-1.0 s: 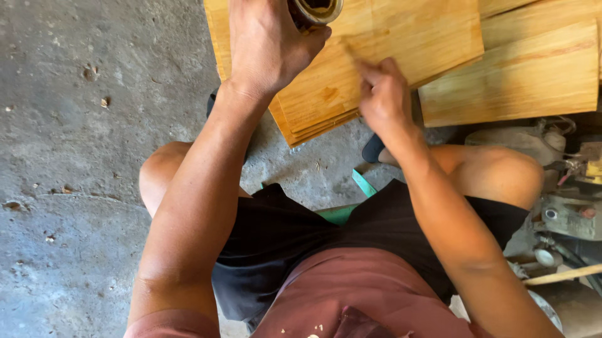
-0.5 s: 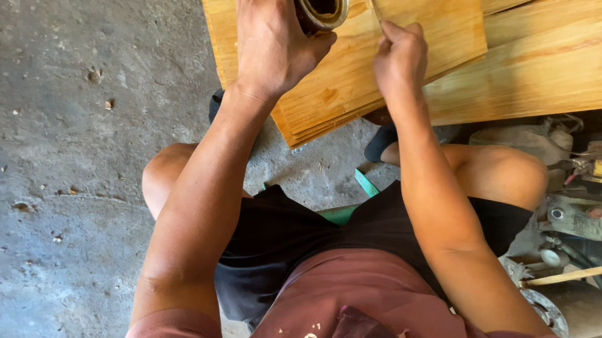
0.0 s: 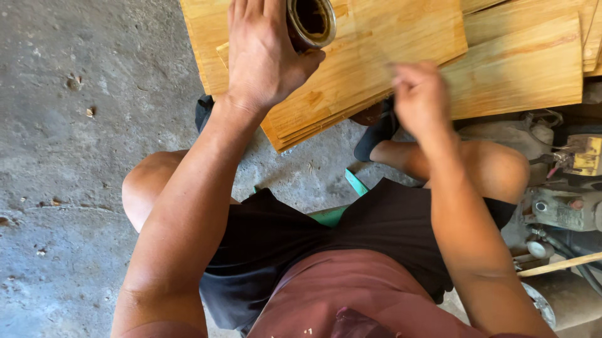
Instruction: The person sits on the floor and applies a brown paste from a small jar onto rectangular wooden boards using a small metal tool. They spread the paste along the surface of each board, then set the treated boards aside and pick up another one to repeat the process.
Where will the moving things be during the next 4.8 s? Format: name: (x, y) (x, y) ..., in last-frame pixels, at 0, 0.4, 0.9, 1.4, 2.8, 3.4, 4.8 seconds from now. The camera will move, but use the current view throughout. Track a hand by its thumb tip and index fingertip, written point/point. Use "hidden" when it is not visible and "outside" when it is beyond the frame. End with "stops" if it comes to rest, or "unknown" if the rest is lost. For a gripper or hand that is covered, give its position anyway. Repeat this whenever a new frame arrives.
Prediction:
small open can of brown paste: (309, 23) (316, 27) (318, 29) (320, 33) (328, 36) (323, 40) outside
small metal blade tool: (388, 64) (416, 59) (418, 44) (371, 76) (432, 42) (442, 31) (443, 21)
left hand: (312, 55)/outside (317, 62)/outside (323, 62)/(306, 6) (325, 66)/(307, 1) (329, 68)/(315, 2) (325, 72)/(313, 11) outside
right hand: (403, 77)/(394, 67) (421, 79)/(419, 64) (418, 75)/(414, 54) (392, 94)/(384, 77) (436, 65)/(437, 50) (442, 50)/(444, 37) (455, 47)/(452, 29)

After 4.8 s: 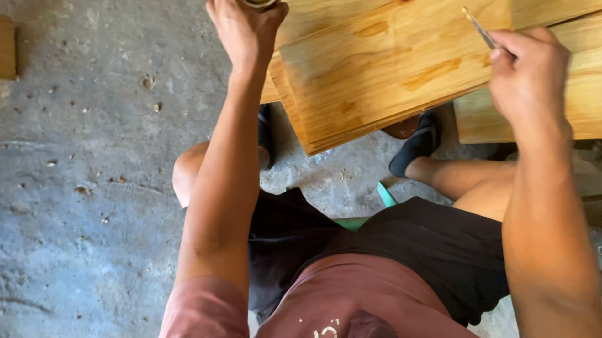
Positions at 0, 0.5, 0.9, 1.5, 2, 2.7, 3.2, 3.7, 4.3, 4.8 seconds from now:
small metal blade tool: (483, 33) (466, 45) (468, 53) (522, 59) (452, 61) (413, 59) (382, 63) (424, 37) (448, 27) (479, 27)
rectangular wooden board: (395, 64) (395, 64) (387, 75) (397, 85) (393, 96) (383, 88) (383, 85) (383, 87) (377, 85) (388, 92)
left hand: (278, 9)/outside (255, 50)/(221, 10) (299, 61)/(274, 53) (277, 84)/(267, 82) (294, 114)/(296, 108) (294, 113)/(295, 106) (295, 109)/(296, 102) (297, 108)/(298, 102) (296, 111)/(296, 105) (313, 118)/(313, 109)
right hand: (496, 58)/(492, 41) (491, 61)/(478, 45) (491, 64)/(480, 53) (538, 70)/(531, 62) (464, 73)/(457, 61) (423, 82)/(414, 68) (411, 74)/(401, 63) (441, 49)/(437, 37) (452, 41)/(453, 35) (466, 37)/(458, 30)

